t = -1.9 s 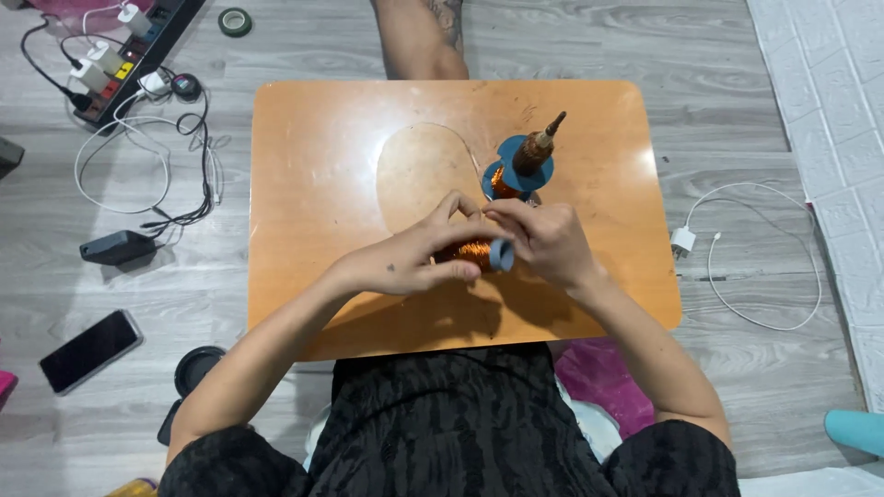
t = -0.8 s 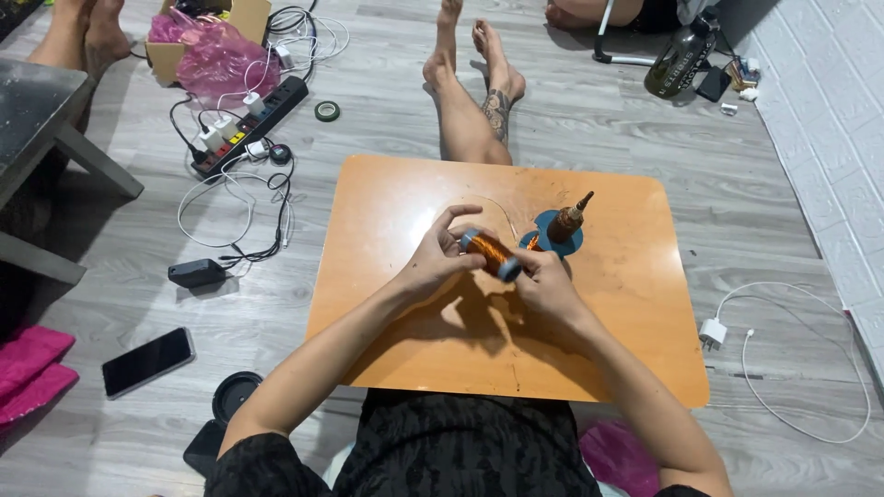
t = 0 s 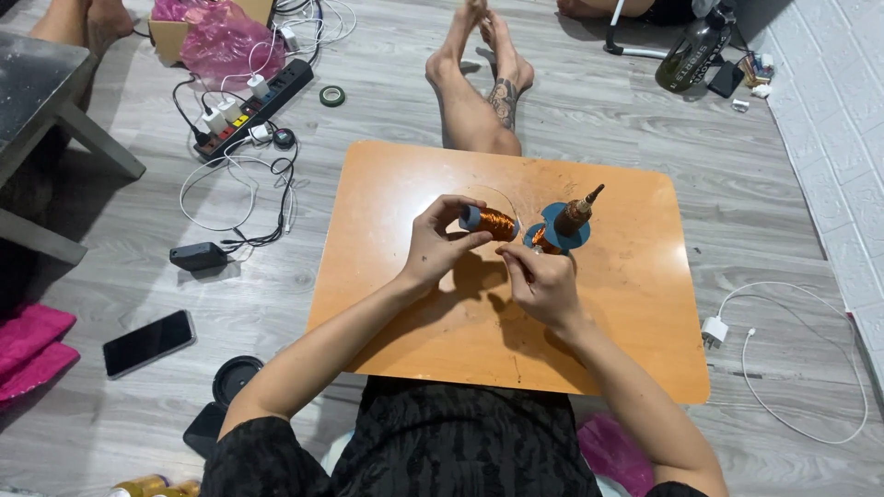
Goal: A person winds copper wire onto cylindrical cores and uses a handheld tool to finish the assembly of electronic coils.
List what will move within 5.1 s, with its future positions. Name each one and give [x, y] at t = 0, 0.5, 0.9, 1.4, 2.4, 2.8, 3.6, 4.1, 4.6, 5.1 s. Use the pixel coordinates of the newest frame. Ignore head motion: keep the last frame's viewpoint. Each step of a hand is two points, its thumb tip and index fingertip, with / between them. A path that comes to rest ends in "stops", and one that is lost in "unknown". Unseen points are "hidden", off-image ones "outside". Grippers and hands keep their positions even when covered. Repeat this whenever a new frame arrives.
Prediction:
gray tube wound with copper wire: [489, 224] [499, 243] [494, 249] [483, 229] [493, 242] [482, 227] [487, 234] [492, 262] [479, 248] [486, 241]
left hand: [495, 236]/[479, 201] [490, 247]/[486, 204] [499, 253]/[502, 208] [499, 244]/[495, 211] [501, 260]/[511, 223] [496, 244]/[502, 208] [499, 253]/[507, 215] [501, 277]/[510, 250] [499, 265]/[503, 234] [499, 254]/[503, 228]
right hand: [507, 248]/[500, 252] [506, 257]/[499, 267] [516, 242]/[506, 249] [505, 250]/[501, 251] [518, 243]/[511, 253] [516, 245]/[507, 247] [516, 250]/[516, 262] [530, 241]/[516, 242] [512, 249]/[511, 255] [518, 251]/[510, 253]

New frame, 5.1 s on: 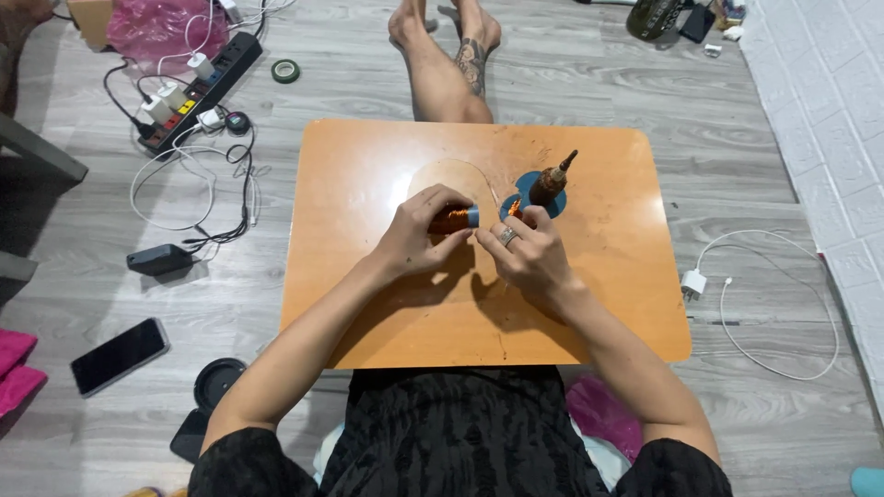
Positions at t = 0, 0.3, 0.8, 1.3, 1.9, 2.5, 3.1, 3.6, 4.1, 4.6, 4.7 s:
gray tube wound with copper wire: [454, 220] [454, 251] [460, 271] [451, 240] [449, 211] [453, 224] [458, 241] [459, 240] [456, 226] [460, 234] [463, 239]
left hand: [469, 232]/[471, 205] [463, 272]/[469, 244] [468, 290]/[483, 262] [470, 261]/[476, 231] [470, 230]/[470, 196] [470, 236]/[468, 209] [471, 253]/[475, 230] [478, 251]/[480, 228] [477, 236]/[451, 191] [488, 238]/[457, 207] [490, 239]/[460, 209]
right hand: [488, 228]/[480, 230] [483, 235]/[482, 241] [490, 231]/[472, 240] [491, 229]/[468, 228] [483, 226]/[476, 237] [489, 223]/[475, 224] [494, 212]/[496, 219] [495, 219]/[487, 212] [469, 230]/[477, 205] [476, 228]/[474, 213] [479, 234]/[489, 191]

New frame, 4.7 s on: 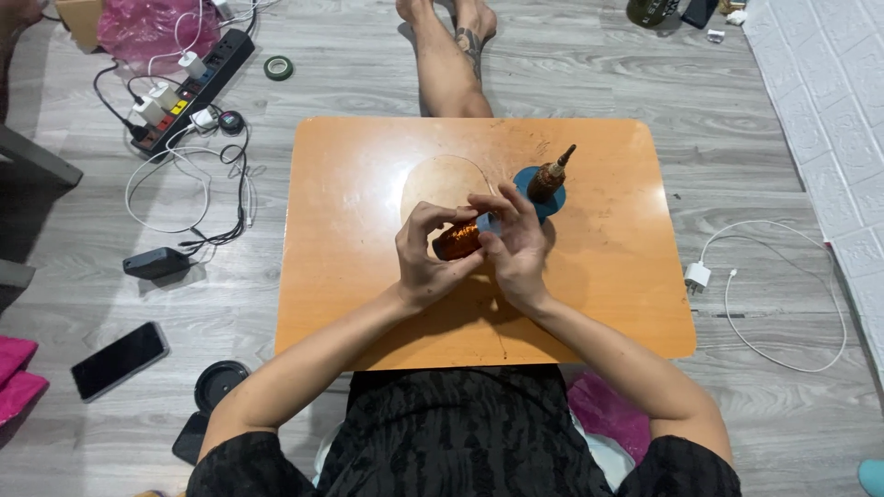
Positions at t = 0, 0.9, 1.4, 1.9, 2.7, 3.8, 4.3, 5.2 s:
gray tube wound with copper wire: [463, 239] [470, 233] [473, 233] [480, 235] [495, 241] [506, 231] [510, 230] [519, 236]
left hand: [491, 238]/[459, 209] [489, 236]/[469, 213] [487, 238]/[481, 220] [478, 218]/[477, 215] [481, 222]/[479, 224] [466, 211]/[467, 214] [464, 208]/[466, 211] [471, 215]/[471, 217]
right hand: [479, 234]/[489, 190] [475, 232]/[476, 195] [474, 232]/[478, 199] [472, 233]/[477, 206] [471, 238]/[483, 228] [486, 225]/[490, 220] [494, 225]/[494, 220] [495, 227]/[510, 219]

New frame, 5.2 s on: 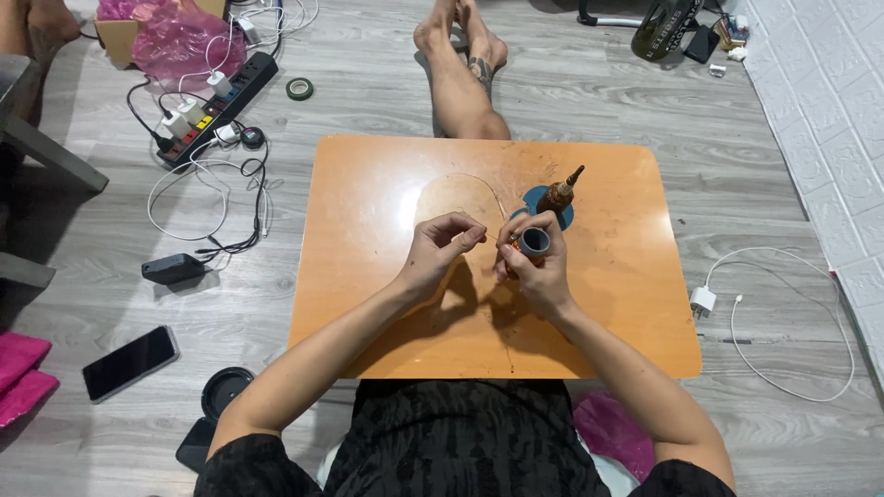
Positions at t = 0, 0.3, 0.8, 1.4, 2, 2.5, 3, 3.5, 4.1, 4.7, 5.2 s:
gray tube wound with copper wire: [528, 250] [527, 249] [520, 240] [524, 241] [525, 248] [669, 229] [705, 217] [707, 215] [660, 209] [566, 230] [546, 235]
brown pointed handheld tool: [558, 196] [558, 196] [558, 196] [558, 196] [558, 196] [558, 196] [579, 203] [568, 196] [488, 203] [441, 229] [454, 238]
left hand: [481, 230]/[482, 231] [481, 232]/[481, 234] [486, 230]/[485, 232] [489, 238]/[488, 238] [496, 246]/[496, 241] [502, 270]/[520, 258] [536, 206]/[573, 215] [550, 211]/[571, 218] [491, 206]/[498, 201] [425, 204]/[462, 216] [444, 219]/[473, 233]
right hand: [505, 241]/[519, 234] [496, 249]/[518, 236] [502, 245]/[520, 219] [497, 245]/[506, 223] [499, 247]/[505, 229] [658, 210]/[656, 205] [716, 195]/[720, 186] [714, 193]/[718, 185] [658, 192]/[662, 180] [549, 230]/[542, 210] [527, 248]/[518, 219]

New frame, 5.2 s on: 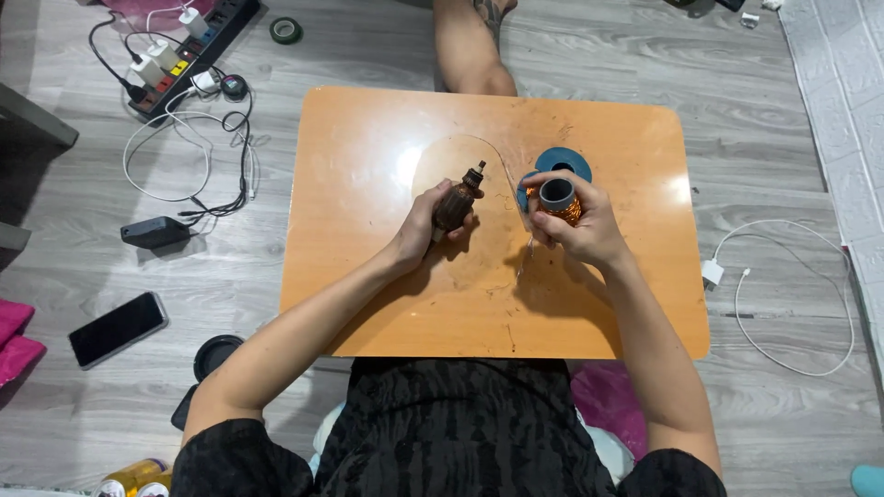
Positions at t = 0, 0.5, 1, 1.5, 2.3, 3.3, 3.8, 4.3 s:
brown pointed handheld tool: [457, 203] [479, 219] [476, 222] [481, 230] [479, 225] [468, 214] [473, 224] [475, 230]
left hand: [447, 182]/[479, 197] [479, 212]/[490, 211] [478, 212]/[494, 204] [489, 228]/[502, 224] [491, 242]/[498, 222] [483, 225]/[488, 204] [470, 224]/[492, 202] [470, 221]/[496, 200]
right hand: [536, 216]/[528, 184] [539, 218]/[562, 182] [540, 231]/[545, 185] [536, 229]/[546, 179] [545, 222]/[555, 171] [535, 225]/[543, 178] [537, 223]/[540, 179] [525, 230]/[529, 185]

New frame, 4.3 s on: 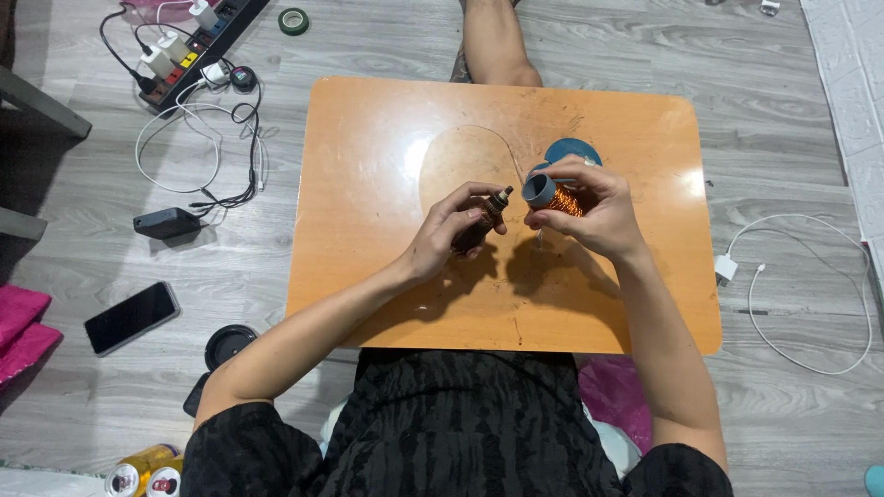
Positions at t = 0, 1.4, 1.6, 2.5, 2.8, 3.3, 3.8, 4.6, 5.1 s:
left hand: [476, 211]/[502, 190] [497, 218]/[510, 207] [493, 214]/[509, 206] [486, 205]/[508, 205] [491, 215]/[508, 207] [489, 212]/[506, 206] [490, 216]/[507, 206] [499, 223]/[513, 214] [498, 218]/[509, 205]
right hand: [532, 220]/[536, 175] [541, 207]/[547, 164] [536, 213]/[543, 168] [535, 227]/[539, 179] [537, 222]/[542, 175] [537, 223]/[541, 177] [536, 221]/[540, 177] [538, 213]/[548, 168] [541, 198]/[562, 154]

